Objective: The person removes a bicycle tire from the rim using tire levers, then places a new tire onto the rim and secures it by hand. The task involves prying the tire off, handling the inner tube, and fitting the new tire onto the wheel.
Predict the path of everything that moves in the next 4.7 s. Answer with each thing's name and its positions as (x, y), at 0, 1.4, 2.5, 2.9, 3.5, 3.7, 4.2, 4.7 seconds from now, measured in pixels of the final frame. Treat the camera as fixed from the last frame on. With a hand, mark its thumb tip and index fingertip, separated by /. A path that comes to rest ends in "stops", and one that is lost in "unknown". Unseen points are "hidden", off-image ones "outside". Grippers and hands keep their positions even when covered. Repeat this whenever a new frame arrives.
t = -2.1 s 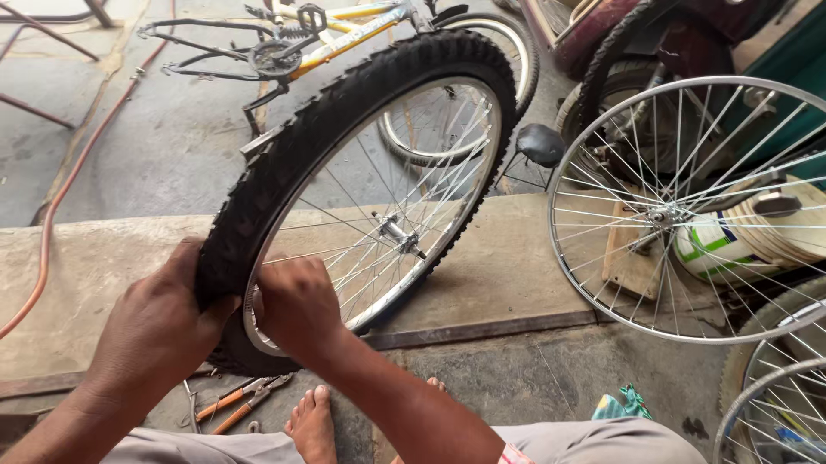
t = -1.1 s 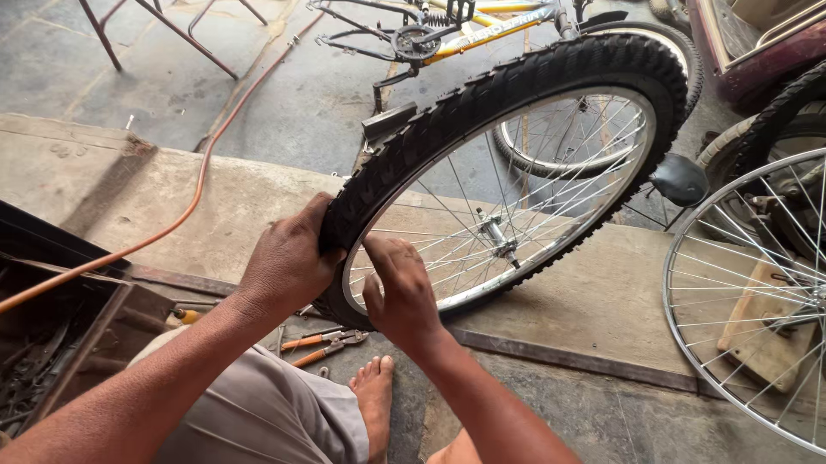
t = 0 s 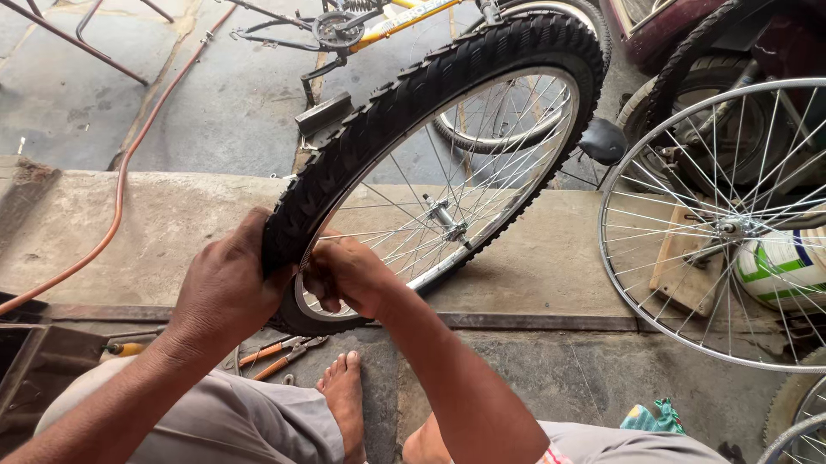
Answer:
bicycle wheel with fitted knobby black tire: (441, 204) (429, 178) (453, 222) (495, 187) (461, 207) (449, 197) (435, 192) (431, 194)
small metal valve nut: hidden hidden (597, 462) (541, 423) (431, 346) (386, 314) stops
left hand: (286, 265)/(272, 236) (412, 358)/(401, 356) (405, 354)/(394, 363) (423, 285)/(396, 264) (407, 263)/(385, 210) (400, 258)/(370, 228) (386, 252)/(360, 225) (383, 253)/(358, 227)
right hand: (310, 241)/(298, 254) (619, 384)/(629, 374) outside (623, 440)/(629, 438) (459, 329)/(454, 331) (393, 300)/(390, 301) (389, 303)/(386, 305) (383, 316)/(379, 316)

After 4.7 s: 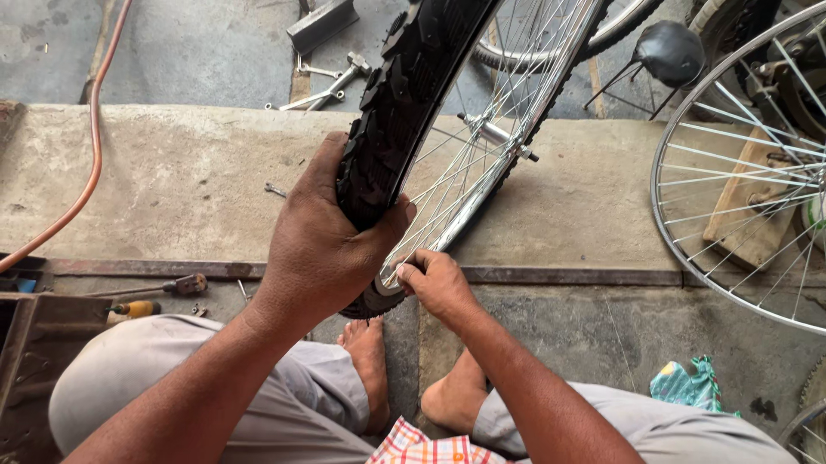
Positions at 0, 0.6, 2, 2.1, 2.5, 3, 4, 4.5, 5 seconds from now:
bicycle wheel with fitted knobby black tire: (475, 129) (471, 146) (473, 155) (473, 154) (475, 156) (459, 150) (491, 167) (505, 130) (481, 152)
small metal valve nut: (398, 271) (415, 270) (401, 279) (397, 281) (400, 279) hidden hidden hidden hidden
left hand: (411, 207)/(377, 172) (412, 209)/(380, 172) (417, 215)/(384, 168) (414, 214)/(384, 170) (414, 219)/(386, 179) (406, 220)/(378, 159) (428, 264)/(407, 204) (417, 277)/(401, 222) (408, 260)/(389, 215)
right hand: (399, 268)/(394, 267) (413, 258)/(412, 257) (396, 273)/(399, 278) (395, 277)/(393, 273) (393, 270)/(395, 276) (397, 287)/(388, 277) (392, 280)/(379, 262) (379, 278)/(366, 257) (380, 304)/(373, 302)

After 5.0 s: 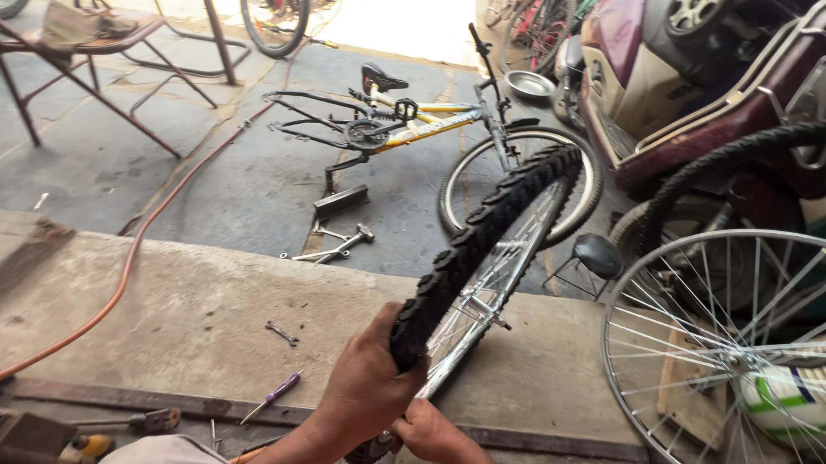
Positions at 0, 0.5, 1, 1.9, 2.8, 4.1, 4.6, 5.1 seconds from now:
bicycle wheel with fitted knobby black tire: (478, 284) (472, 263) (603, 350) hidden outside outside stops
silver spoked wheel rim: (736, 358) (736, 358) (736, 358) (736, 358) (736, 358) (754, 336) (737, 333) (689, 291)
right hand: (382, 417)/(375, 416) (391, 406)/(395, 395) (619, 396)/(726, 363) unknown

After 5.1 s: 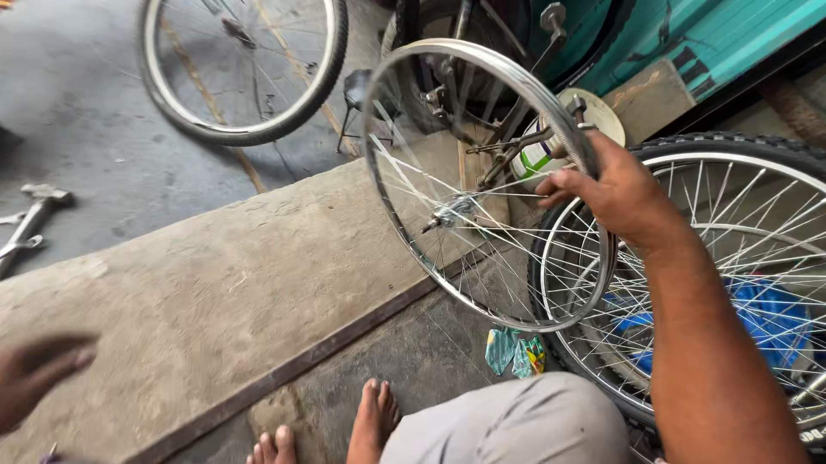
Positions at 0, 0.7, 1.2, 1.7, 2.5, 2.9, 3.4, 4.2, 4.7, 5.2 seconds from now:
silver spoked wheel rim: (480, 193) (165, 143) (127, 173) (100, 194) (135, 248) (130, 273) (139, 267) (139, 271) (129, 277) (127, 277)
knobby black bicycle tire: (516, 32) (516, 32) (516, 32) outside outside (329, 138) (344, 111) (345, 69) outside (359, 96)
left hand: (180, 347)/(165, 342) (202, 129)/(123, 60) unknown
right hand: (553, 172)/(553, 155) (223, 208)/(207, 186) outside outside outside outside outside outside outside outside

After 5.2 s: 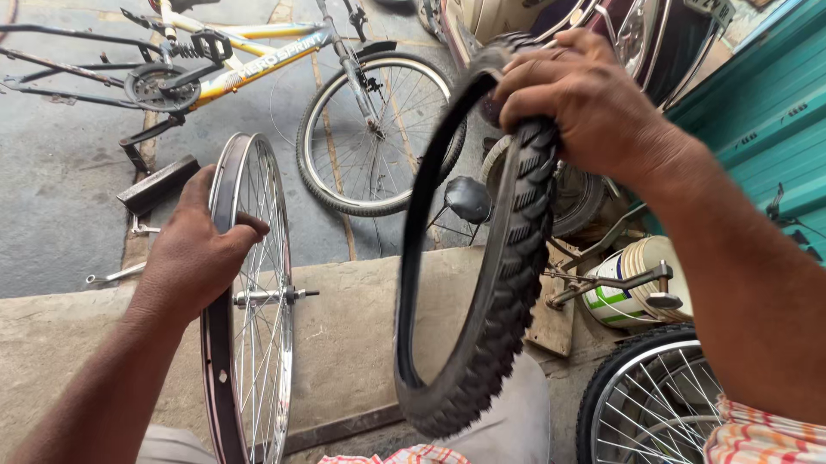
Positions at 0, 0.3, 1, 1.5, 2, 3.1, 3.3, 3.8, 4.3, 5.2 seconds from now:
silver spoked wheel rim: (252, 299) (259, 299) (246, 301) (273, 295) (257, 312) (356, 291) (349, 285) (363, 296) (361, 301) (407, 308)
knobby black bicycle tire: (478, 238) (427, 277) (358, 254) (383, 253) (413, 263) (409, 276) (410, 269) (391, 225) (412, 258) (417, 259)
left hand: (261, 233)/(209, 173) (266, 228)/(221, 167) (249, 221)/(209, 173) (274, 218)/(248, 206) (249, 242)/(250, 217) (308, 146)/(313, 144) (315, 146)/(310, 141) (362, 236)/(329, 184) (387, 299)/(392, 249) (382, 310)/(389, 264)
right hand: (514, 130)/(504, 130) (465, 165)/(450, 165) (352, 258)/(384, 200) (389, 234)/(400, 190) (444, 235)/(468, 184) (390, 277)/(419, 192) (395, 260)/(415, 185) (455, 290)/(473, 223) (493, 297)/(488, 239) (480, 314)/(448, 218)

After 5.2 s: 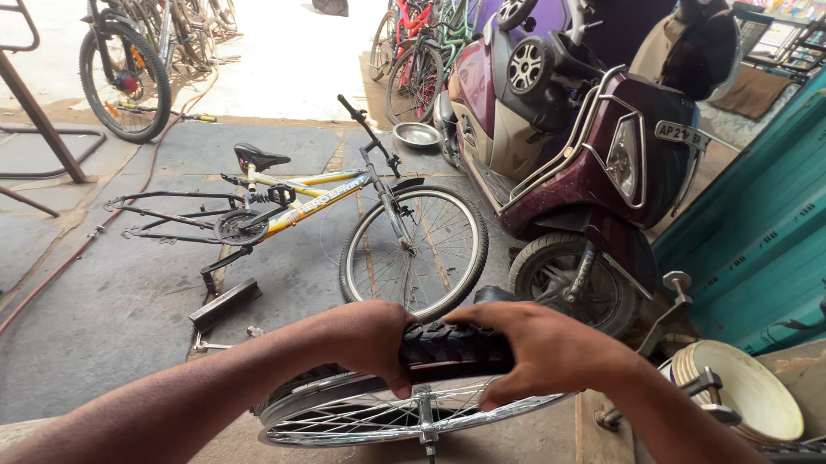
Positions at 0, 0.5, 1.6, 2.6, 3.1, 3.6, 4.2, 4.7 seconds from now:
silver spoked wheel rim: (423, 400) (433, 384) (457, 352) (435, 331) (362, 449) (360, 463) (364, 442) (369, 423)
knobby black bicycle tire: (432, 354) (439, 339) (454, 324) (426, 283) (358, 463) outside (360, 448) (362, 426)
left hand: (401, 402)/(408, 360) (428, 361)/(438, 312) (435, 315)/(423, 300) (385, 311)/(394, 273) outside outside outside outside
right hand: (486, 403)/(454, 317) (454, 357)/(462, 320) (440, 312)/(456, 290) (476, 283)/(478, 241) outside outside outside outside

